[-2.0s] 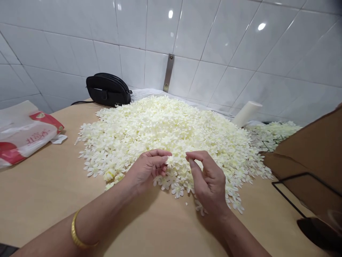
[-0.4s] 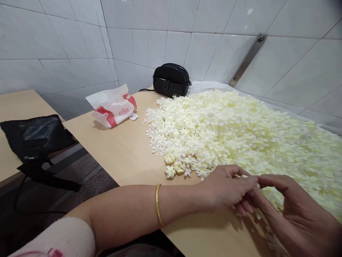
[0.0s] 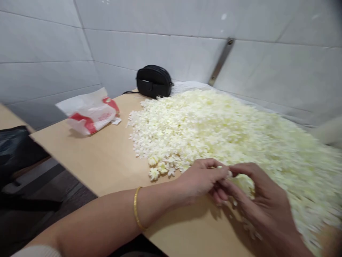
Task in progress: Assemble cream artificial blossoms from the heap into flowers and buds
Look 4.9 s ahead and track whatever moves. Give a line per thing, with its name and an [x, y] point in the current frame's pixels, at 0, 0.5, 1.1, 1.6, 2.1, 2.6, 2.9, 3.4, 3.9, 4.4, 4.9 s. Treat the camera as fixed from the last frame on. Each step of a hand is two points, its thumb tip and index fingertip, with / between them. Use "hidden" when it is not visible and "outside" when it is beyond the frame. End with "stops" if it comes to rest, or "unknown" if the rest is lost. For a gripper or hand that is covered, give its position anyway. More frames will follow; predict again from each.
cream artificial blossom: [229, 173] [230, 165] [236, 174] [231, 168] [234, 173] [234, 171] [229, 171] [228, 172] [228, 162] [233, 165] [231, 170]
left hand: [235, 173]/[229, 177] [238, 162]/[232, 172] [240, 174]/[232, 177] [227, 169]/[229, 180] [238, 166]/[242, 177] [240, 175]/[235, 169] [234, 172]/[230, 171] [229, 171]/[228, 174] [235, 165]/[228, 170] [241, 165]/[237, 175] [238, 168]/[232, 174]
right hand: [223, 179]/[226, 173] [242, 170]/[236, 171] [247, 168]/[242, 182] [249, 180]/[238, 165] [244, 177]/[242, 178] [244, 174]/[247, 179] [242, 176]/[241, 176] [239, 174]/[226, 171] [245, 177]/[233, 167] [243, 175]/[239, 173] [246, 173]/[236, 178]

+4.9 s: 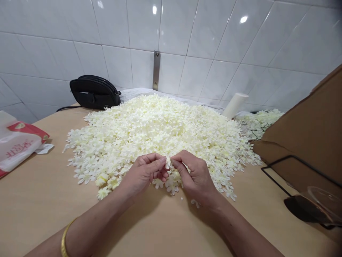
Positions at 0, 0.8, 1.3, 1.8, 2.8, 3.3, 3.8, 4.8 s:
cream artificial blossom: [168, 163] [174, 179] [158, 206] [158, 205] [156, 203] stops
left hand: [168, 160]/[167, 166] [172, 172]/[168, 181] [151, 193]/[147, 202] [160, 182]/[161, 180] [156, 139]/[153, 146] [149, 153]/[150, 157] [164, 178]/[164, 181] [145, 139]/[147, 141]
right hand: [176, 161]/[171, 168] [187, 149]/[188, 155] [192, 149]/[190, 157] [185, 155]/[183, 163] [181, 151]/[178, 154] [192, 146]/[186, 148] [191, 148]/[186, 150] [190, 147]/[186, 152]

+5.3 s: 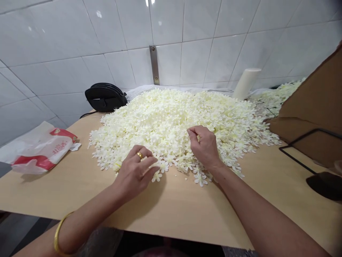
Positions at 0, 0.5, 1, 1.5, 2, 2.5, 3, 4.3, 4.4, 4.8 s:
left hand: [156, 167]/[158, 165] [143, 171]/[147, 175] [161, 164]/[164, 166] [177, 166]/[183, 162] [172, 180]/[178, 183] [174, 183]/[179, 185] [170, 176]/[173, 182] [165, 135]/[165, 141] [159, 126]/[158, 132] [166, 137]/[166, 138]
right hand: [191, 132]/[188, 137] [190, 133]/[187, 138] [194, 131]/[190, 135] [201, 127]/[197, 132] [199, 128]/[195, 134] [197, 130]/[194, 136] [194, 130]/[191, 134] [193, 130]/[190, 135] [193, 130]/[190, 135] [196, 129]/[193, 134]

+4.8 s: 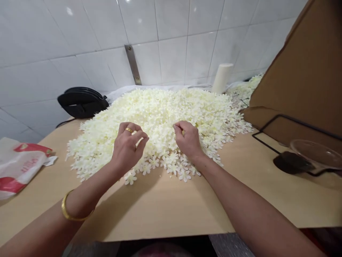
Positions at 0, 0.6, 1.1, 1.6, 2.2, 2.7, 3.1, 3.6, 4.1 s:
left hand: [148, 139]/[148, 140] [161, 154]/[163, 160] [165, 164]/[167, 165] [163, 162]/[166, 165] [162, 161]/[165, 167] [154, 127]/[153, 124] [172, 176]/[177, 174] [158, 133]/[157, 137] [173, 160]/[174, 162]

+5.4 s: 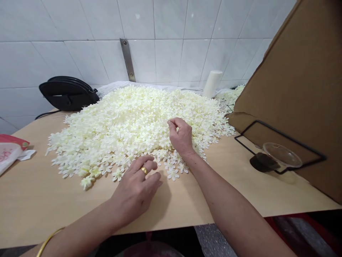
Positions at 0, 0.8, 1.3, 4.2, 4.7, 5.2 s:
left hand: [157, 180]/[161, 181] [118, 207]/[121, 201] [118, 208]/[122, 203] unknown
right hand: [172, 122]/[169, 129] [193, 194]/[189, 198] [187, 157]/[185, 155] [200, 149]/[198, 150] [198, 136]/[197, 139] [157, 126]/[154, 123]

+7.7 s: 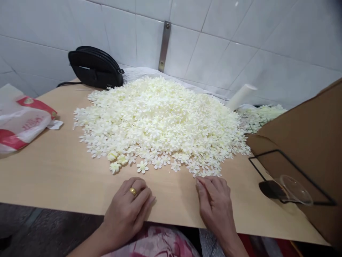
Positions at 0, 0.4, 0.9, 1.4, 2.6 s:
cream artificial blossom: [143, 167] [143, 167] [139, 168] [161, 182] [163, 184]
left hand: [149, 198]/[152, 198] [148, 199]/[150, 199] [146, 200]/[147, 204] [144, 200]/[146, 197] [124, 163]/[129, 162]
right hand: [199, 185]/[195, 181] [158, 182]/[153, 171] [152, 176]/[139, 167] [166, 188]/[161, 186] [169, 187]/[165, 187]

